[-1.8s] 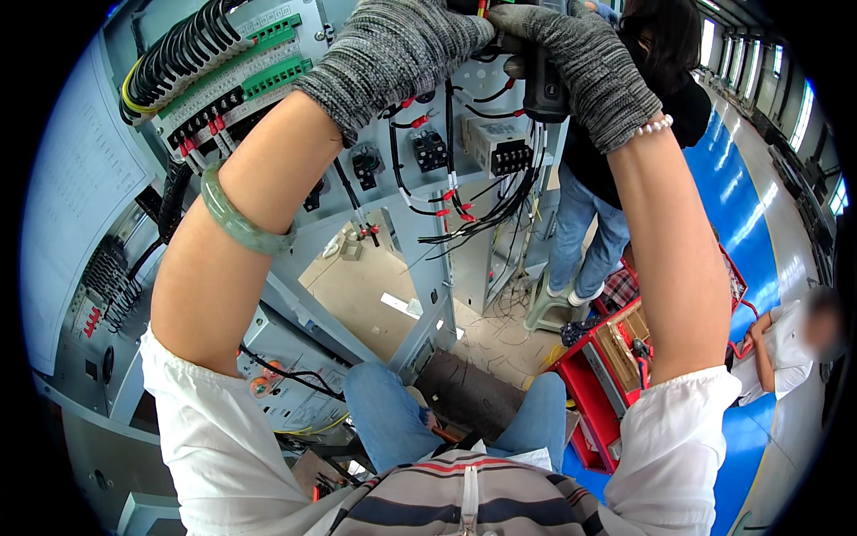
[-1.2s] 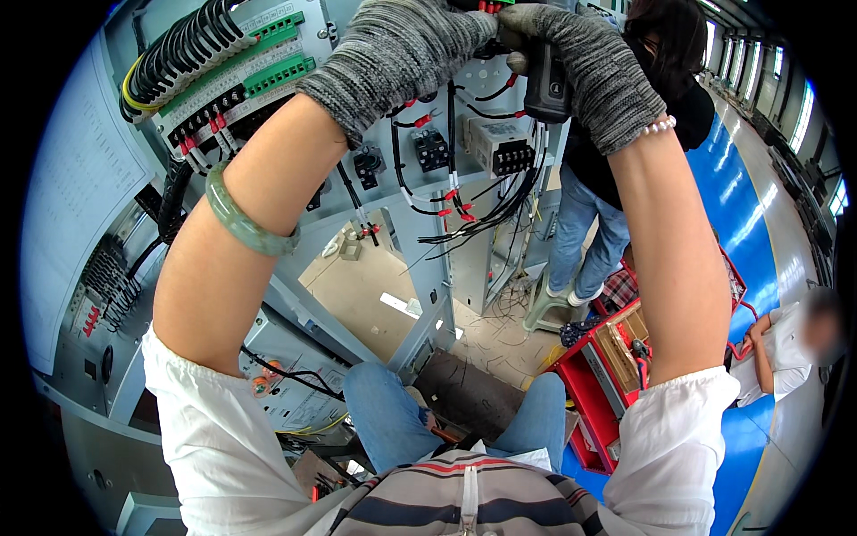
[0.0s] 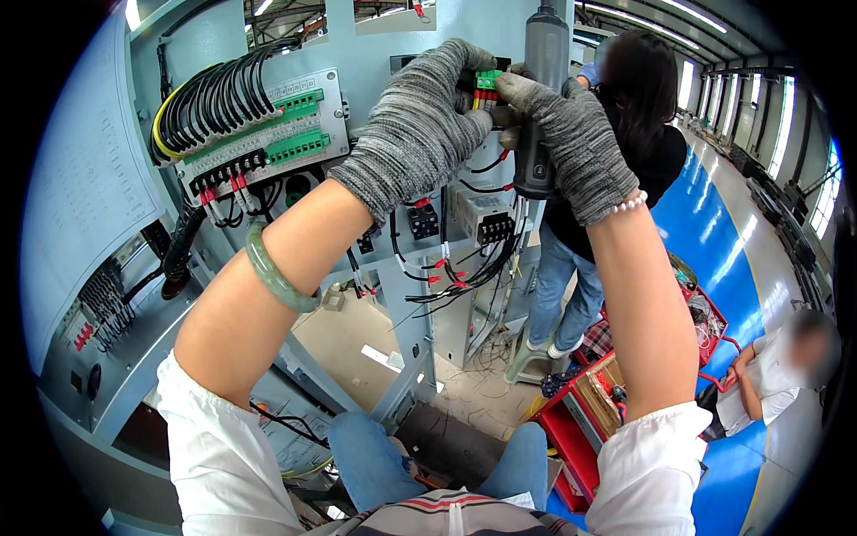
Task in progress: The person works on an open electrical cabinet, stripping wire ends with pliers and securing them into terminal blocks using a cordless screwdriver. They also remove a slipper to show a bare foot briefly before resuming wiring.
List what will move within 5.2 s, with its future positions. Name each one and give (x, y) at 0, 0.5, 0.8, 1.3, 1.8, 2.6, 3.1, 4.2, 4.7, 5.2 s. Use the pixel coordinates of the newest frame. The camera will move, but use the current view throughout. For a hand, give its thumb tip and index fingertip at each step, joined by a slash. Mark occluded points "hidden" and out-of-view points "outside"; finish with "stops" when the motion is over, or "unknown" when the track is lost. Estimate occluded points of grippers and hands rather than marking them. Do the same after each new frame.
gray cordless screwdriver: (544, 87) (541, 78) (543, 81) (573, 83) (626, 199) (608, 268) (617, 278) stops
green terminal plug with wires: (487, 82) (485, 83) (487, 84) (492, 91) (499, 103) (506, 113) (514, 128) (509, 125) (509, 120) (510, 118)
left hand: (498, 118)/(480, 68) (492, 121)/(487, 75) (493, 124)/(486, 78) (494, 126)/(506, 79) (497, 132)/(512, 92) (513, 131)/(524, 103) (509, 137)/(533, 114) (502, 136)/(529, 112) stops
right hand: (500, 83)/(512, 92) (498, 76)/(508, 82) (499, 84)/(511, 83) (531, 84)/(537, 75) (643, 175)/(606, 179) (617, 287)/(593, 245) (620, 291)/(607, 239) (605, 292)/(610, 231) stops

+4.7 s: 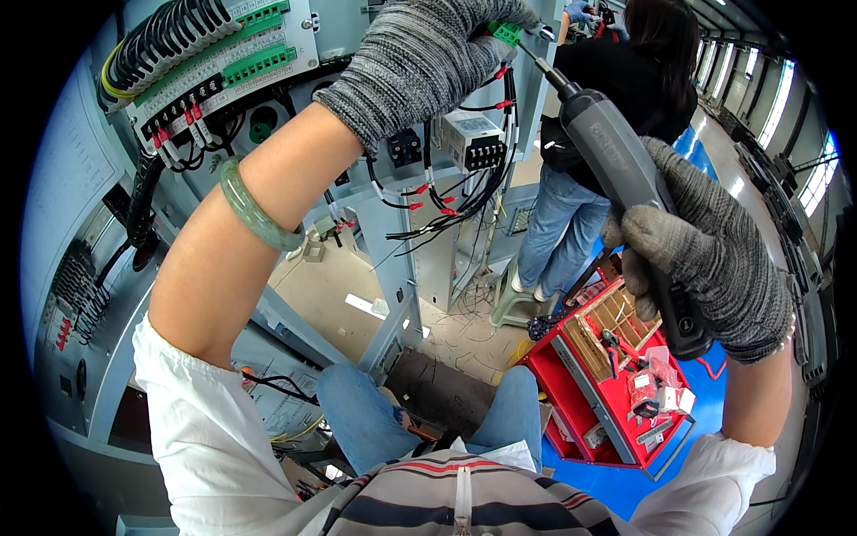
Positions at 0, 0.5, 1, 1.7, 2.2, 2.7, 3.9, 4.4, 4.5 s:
gray cordless screwdriver: (637, 204) (632, 201) (612, 210) (616, 212) (615, 213) (619, 210) (627, 189) (641, 191) (642, 190)
green terminal plug with wires: (505, 32) (506, 31) (501, 28) (500, 31) (500, 34) (503, 34) (504, 37) (499, 27) (492, 19)
left hand: (494, 43)/(522, 22) (495, 44)/(525, 21) (497, 42)/(521, 18) (498, 41)/(520, 19) (502, 49)/(516, 27) (502, 52)/(515, 25) (496, 49)/(513, 22) (500, 50)/(510, 20) (498, 42)/(507, 10)
right hand: (628, 221)/(625, 158) (626, 218)/(622, 159) (634, 188)/(583, 166) (622, 215)/(586, 179) (611, 223)/(590, 166) (613, 228)/(592, 160) (616, 217)/(612, 115) (621, 224)/(623, 117) (624, 224)/(625, 124)

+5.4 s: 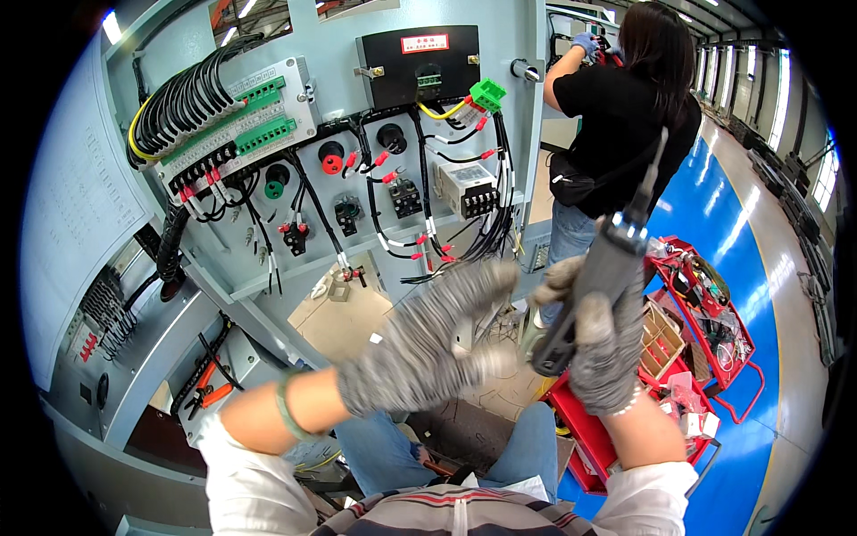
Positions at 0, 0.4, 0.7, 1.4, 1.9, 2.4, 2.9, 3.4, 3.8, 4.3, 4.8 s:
gray cordless screwdriver: (599, 281) (511, 348) (510, 404) (522, 411) (593, 402) (641, 426) (641, 416) (648, 424) (648, 424) hidden hidden
green terminal plug with wires: (487, 95) (487, 95) (487, 95) (487, 95) (487, 95) (487, 95) (487, 95) (487, 95) (487, 95) (502, 97) (481, 60)
left hand: (508, 373)/(507, 272) (497, 426)/(504, 409) (479, 452)/(486, 441) (502, 461)/(500, 426) (473, 446)/(472, 420) (360, 400)/(353, 379) (350, 408)/(344, 392) (368, 410)/(362, 397) (435, 396)/(435, 361) (407, 104)/(434, 72) (417, 141)/(433, 106)
right hand: (580, 294)/(589, 235) (478, 384)/(503, 325) (470, 424)/(478, 409) (495, 435)/(490, 433) (574, 409)/(571, 417) (628, 432)/(625, 444) (622, 438)/(632, 445) (596, 453)/(600, 457) (598, 297)/(595, 286) (507, 123)/(505, 100) (468, 89)/(464, 85)

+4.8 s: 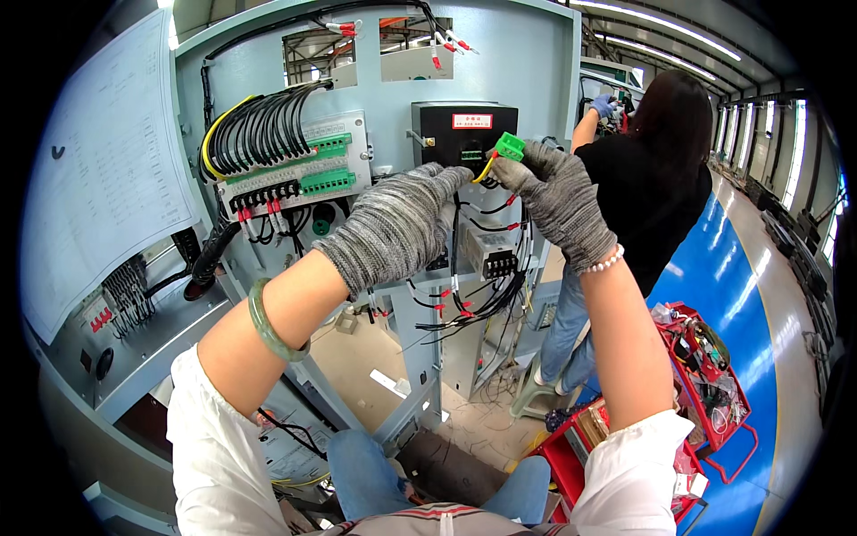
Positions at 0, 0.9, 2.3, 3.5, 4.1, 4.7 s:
green terminal plug with wires: (509, 147) (485, 141) (472, 140) (485, 137) (494, 136) (483, 151)
left hand: (445, 208)/(462, 176) (505, 174)/(487, 159) (491, 155)/(472, 153) (496, 156)/(478, 153) (494, 155)/(494, 129) (483, 158)/(469, 141)
right hand: (494, 167)/(491, 159) (482, 204)/(485, 180) (532, 183)/(528, 167) (471, 192)/(478, 179) (480, 182)/(482, 174) (477, 208)/(478, 193)

